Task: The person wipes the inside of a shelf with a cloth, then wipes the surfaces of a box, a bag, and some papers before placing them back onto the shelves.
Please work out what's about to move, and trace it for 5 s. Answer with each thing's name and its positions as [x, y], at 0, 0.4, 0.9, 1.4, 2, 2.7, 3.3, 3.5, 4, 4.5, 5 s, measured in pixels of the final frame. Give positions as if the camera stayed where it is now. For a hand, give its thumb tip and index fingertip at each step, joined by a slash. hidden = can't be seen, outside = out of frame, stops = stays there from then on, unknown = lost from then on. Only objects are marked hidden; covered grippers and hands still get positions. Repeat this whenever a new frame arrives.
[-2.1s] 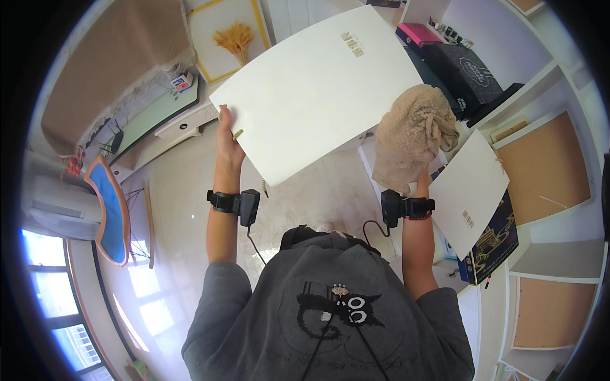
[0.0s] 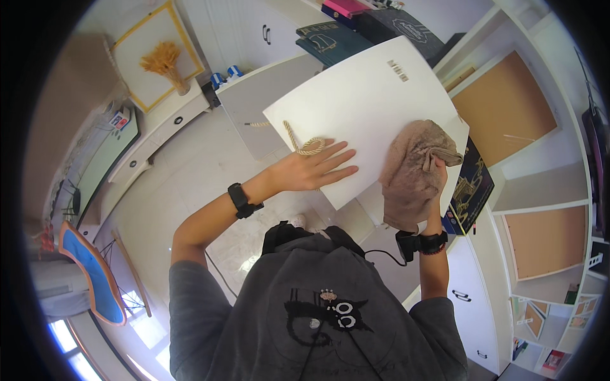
brown cleaning cloth: [416, 171] [456, 208] [453, 210] [454, 207] [449, 200] [440, 152] [490, 232] [492, 224] [494, 212] [451, 209] [458, 232]
white paper bag with rope handles: [362, 116] [430, 141] [430, 140] [429, 139] [401, 134] [349, 115] [378, 130] [436, 139] [461, 185] stops
left hand: [327, 171]/[354, 164] [323, 144]/[326, 132] [369, 148]/[374, 141] [342, 126]/[350, 117] [367, 77]/[386, 110] [309, 102]/[326, 103] [354, 110]/[357, 113] [426, 121]/[426, 119] [452, 161]/[453, 135] [443, 168]/[450, 151] [444, 159]/[451, 153]
right hand: [437, 163]/[425, 148] [471, 209]/[465, 193] [464, 211]/[458, 197] [459, 212]/[452, 197] [454, 201]/[446, 186] [457, 146]/[449, 136] [508, 227]/[505, 213] [511, 222]/[507, 209] [504, 201]/[498, 194] [452, 208]/[446, 189] [455, 248]/[446, 236]

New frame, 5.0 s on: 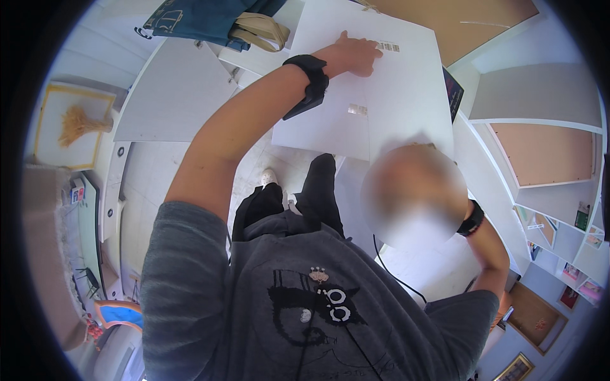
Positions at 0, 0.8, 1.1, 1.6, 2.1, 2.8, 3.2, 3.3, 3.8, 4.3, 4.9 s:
brown cleaning cloth: [405, 171] [399, 171] [423, 192] [382, 90] [417, 188] [417, 165] [469, 162] [461, 149] [454, 177] [437, 97] [437, 178]
white paper bag with rope handles: [404, 90] [411, 93] [411, 96] [407, 110] [410, 94] [397, 94] stops
left hand: [365, 67]/[376, 53] [351, 50]/[368, 51] [358, 51]/[377, 51] [365, 49]/[370, 48] [368, 52]/[381, 52] [380, 83]/[369, 50] [380, 81]/[372, 48] [379, 81]/[370, 48] [381, 83]/[374, 50] [374, 77]/[370, 47] [377, 75]/[376, 46]
right hand: [405, 194]/[387, 182] [382, 186]/[370, 181] [416, 199]/[408, 192] [387, 89]/[369, 71] [420, 190]/[401, 178] [409, 169]/[401, 157] [470, 165]/[458, 148] [462, 147]/[452, 128] [460, 161]/[455, 159] [446, 75]/[437, 85] [444, 156]/[434, 154]

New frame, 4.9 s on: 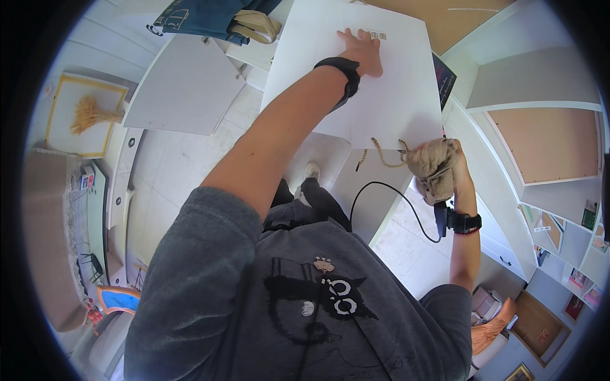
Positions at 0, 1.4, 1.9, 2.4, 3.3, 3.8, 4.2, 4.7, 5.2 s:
brown cleaning cloth: [431, 168] [416, 183] [364, 152] [380, 197] [385, 43] [425, 55] [453, 57] [349, 47] [436, 50]
white paper bag with rope handles: [391, 88] [386, 84] [383, 82] [395, 93] [415, 114] [409, 107] [412, 105] [407, 109] [406, 86]
left hand: [371, 65]/[371, 39] [376, 79]/[373, 42] [349, 107]/[370, 75] unknown
right hand: [439, 145]/[428, 144] [446, 162]/[427, 151] [359, 146]/[356, 137] [387, 185]/[380, 170] [388, 35]/[375, 26] [428, 48]/[423, 39] [455, 47]/[459, 43] [348, 44]/[343, 36] [457, 48]/[450, 30]

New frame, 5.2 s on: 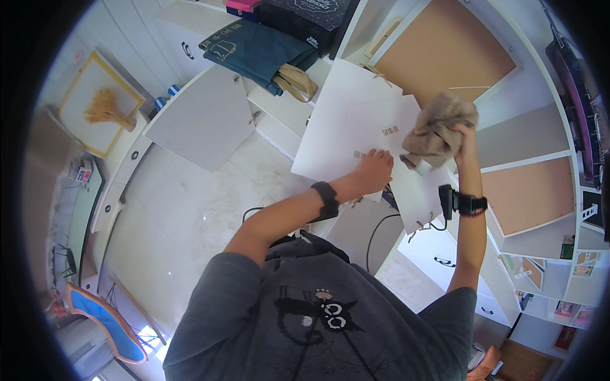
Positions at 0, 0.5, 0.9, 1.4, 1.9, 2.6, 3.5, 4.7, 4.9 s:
brown cleaning cloth: [438, 129] [437, 207] [396, 220] [396, 211] [402, 212] [424, 129] [425, 90] [371, 162] [389, 128]
white paper bag with rope handles: [341, 124] [348, 131] [353, 127] [303, 104] [328, 137] [324, 133] [322, 135] [321, 134] [319, 130]
left hand: [387, 177]/[386, 162] [302, 144]/[299, 144] [328, 144]/[331, 119] [250, 148]/[251, 109] [284, 151]/[287, 127] [343, 143]/[351, 116] [342, 146]/[353, 122] [347, 144]/[347, 117] [362, 167]/[358, 141]
right hand: [454, 127]/[451, 112] [459, 192]/[450, 181] [414, 199]/[402, 193] [419, 192]/[406, 183] [421, 195]/[410, 185] [429, 103]/[429, 94] [427, 68]/[432, 67] [369, 146]/[366, 139] [392, 107]/[386, 103]

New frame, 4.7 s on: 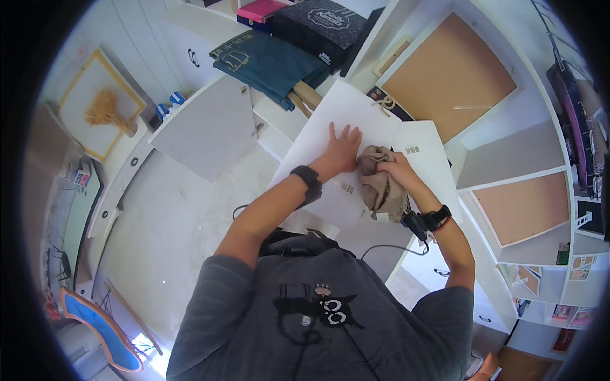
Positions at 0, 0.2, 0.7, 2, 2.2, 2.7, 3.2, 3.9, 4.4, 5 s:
brown cleaning cloth: [381, 181] [398, 148] [359, 120] [364, 130] [356, 145] [339, 236] [397, 240] [423, 212] [374, 190] [347, 191]
white paper bag with rope handles: [334, 152] [332, 148] [327, 156] [332, 159] [331, 159] [345, 153] [341, 157] [341, 157] [358, 128] [358, 126]
left hand: [357, 162]/[358, 136] [371, 185]/[368, 160] [380, 195]/[370, 162] [339, 111]/[343, 100] [349, 120]/[357, 103] [353, 127]/[356, 106] [295, 181]/[287, 196] [350, 190]/[346, 194] [347, 157]/[364, 140] [347, 155]/[363, 138]
right hand: [380, 166]/[376, 159] [402, 128]/[395, 124] [355, 101]/[359, 91] [363, 125]/[371, 108] [358, 152]/[364, 130] [346, 246]/[340, 229] [406, 235]/[394, 226] [437, 202]/[429, 193] [380, 189]/[384, 176] [357, 202]/[355, 185]

